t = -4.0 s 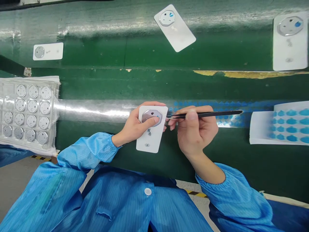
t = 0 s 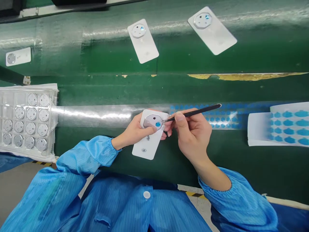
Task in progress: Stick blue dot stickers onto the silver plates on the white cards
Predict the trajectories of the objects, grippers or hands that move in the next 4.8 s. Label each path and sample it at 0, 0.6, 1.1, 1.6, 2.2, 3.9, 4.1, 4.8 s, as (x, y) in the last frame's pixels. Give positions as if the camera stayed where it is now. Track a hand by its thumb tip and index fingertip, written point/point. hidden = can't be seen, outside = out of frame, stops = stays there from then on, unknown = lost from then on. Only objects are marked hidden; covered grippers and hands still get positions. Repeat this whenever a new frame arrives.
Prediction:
black tweezers: (193, 113) (193, 113) (194, 115) (203, 111) (217, 112) (216, 124) (201, 118) (185, 114)
white card with silver plate: (150, 134) (150, 134) (150, 134) (145, 132) (147, 146) (114, 22) stops
white card with silver plate: (18, 57) (18, 57) (18, 57) (18, 57) (18, 57) (12, 34) outside (109, 137)
blue dot sticker: (158, 124) (160, 123) hidden hidden hidden (118, 25) stops
left hand: (163, 130)/(163, 117) (164, 129)/(163, 117) (164, 127)/(163, 117) (157, 120)/(152, 112) (164, 136)/(160, 117) outside outside (114, 125)/(121, 121)
right hand: (176, 114)/(173, 118) (176, 114)/(172, 117) (176, 117)/(173, 119) (191, 110)/(185, 113) (209, 113)/(189, 113) (209, 121)/(193, 116) (194, 114)/(182, 112) (174, 113)/(167, 115)

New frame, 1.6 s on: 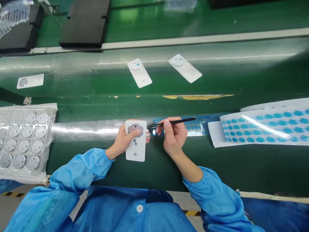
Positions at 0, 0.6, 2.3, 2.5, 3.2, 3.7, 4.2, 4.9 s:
black tweezers: (174, 122) (183, 123) (187, 131) (176, 127) (165, 126) (158, 123) (161, 124) (154, 126)
white card with silver plate: (136, 140) (138, 153) (109, 66) stops
white card with silver plate: (30, 81) (30, 81) (30, 68) (24, 51) (105, 148) (118, 150) (122, 155) (127, 161)
blue dot sticker: hidden hidden hidden hidden hidden hidden (147, 138) (132, 147)
left hand: (143, 130)/(141, 125) (149, 142)/(146, 129) (15, 46)/(11, 48) (16, 43)/(3, 37) (109, 136)/(116, 133) (125, 142)/(128, 138) (128, 144)/(127, 133) (136, 150)/(134, 138)
right hand: (166, 122)/(163, 124) (177, 123)/(167, 124) (180, 129)/(172, 127) (170, 124)/(164, 124) (157, 125)/(153, 127) (152, 124)/(150, 129) (155, 125)/(153, 130) (143, 129)/(141, 136)

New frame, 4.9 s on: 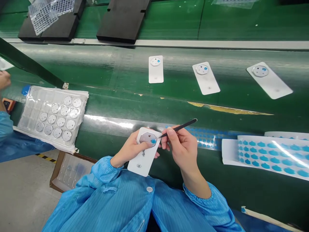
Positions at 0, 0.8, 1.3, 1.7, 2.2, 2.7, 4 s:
black tweezers: (178, 128) (175, 126) (176, 126) (176, 126) (178, 126) (179, 126) (186, 126)
white card with silver plate: (144, 151) (144, 150) (145, 149) (145, 150) (146, 150) (146, 150) (150, 148)
left hand: (156, 145)/(154, 134) (156, 143)/(154, 133) (156, 143)/(155, 133) (156, 142)/(154, 132) (157, 143)/(154, 132) (158, 143)/(156, 133) (156, 140)/(154, 127)
right hand: (168, 128)/(163, 133) (164, 126)/(160, 131) (166, 126)/(161, 131) (166, 126)/(161, 131) (167, 126)/(163, 132) (168, 126)/(163, 131) (174, 128)/(171, 126)

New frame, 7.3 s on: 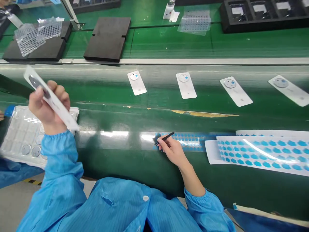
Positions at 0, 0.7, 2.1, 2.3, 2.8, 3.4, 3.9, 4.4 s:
black tweezers: (165, 138) (169, 144) (162, 143) (162, 143) (163, 144) (164, 144) (172, 147) (158, 147)
white card with silver plate: hidden (129, 165) (133, 172) (132, 173) (134, 173) (136, 173) (139, 170) (142, 170)
blue dot sticker: hidden (151, 154) (143, 157) (143, 156) (143, 156) (144, 156) (143, 151) hidden
right hand: (158, 140)/(157, 142) (161, 143)/(159, 146) (152, 145)/(152, 149) (150, 144)/(151, 148) (152, 145)/(152, 149) (153, 145)/(152, 149) (162, 148)/(158, 146) (146, 152)/(148, 153)

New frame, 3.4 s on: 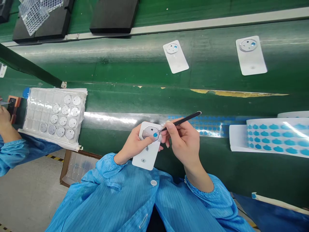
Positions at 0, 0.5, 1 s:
black tweezers: (181, 122) (191, 124) (173, 125)
white card with silver plate: (148, 146) (149, 143) (154, 142)
left hand: (161, 136)/(156, 130) (158, 131)/(154, 122) (160, 136)/(157, 120)
right hand: (166, 123)/(165, 128) (178, 125)/(173, 124) (158, 130)/(159, 132)

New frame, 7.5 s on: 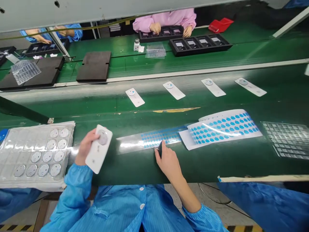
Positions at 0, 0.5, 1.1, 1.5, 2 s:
black tweezers: (160, 148) (152, 127) (150, 127) (154, 129) (147, 137)
white card with silver plate: (99, 149) (127, 154) (128, 154) (128, 156) (129, 158)
blue dot sticker: hidden hidden hidden (143, 139) (133, 150)
left hand: (105, 136)/(109, 133) (132, 146)/(129, 138) (133, 146)/(131, 139) (133, 147)/(131, 139) (136, 151)/(133, 143)
right hand: (158, 149)/(161, 142) (148, 128)/(146, 130) (145, 130)/(146, 132) (148, 131)/(147, 134) (140, 140)/(139, 143)

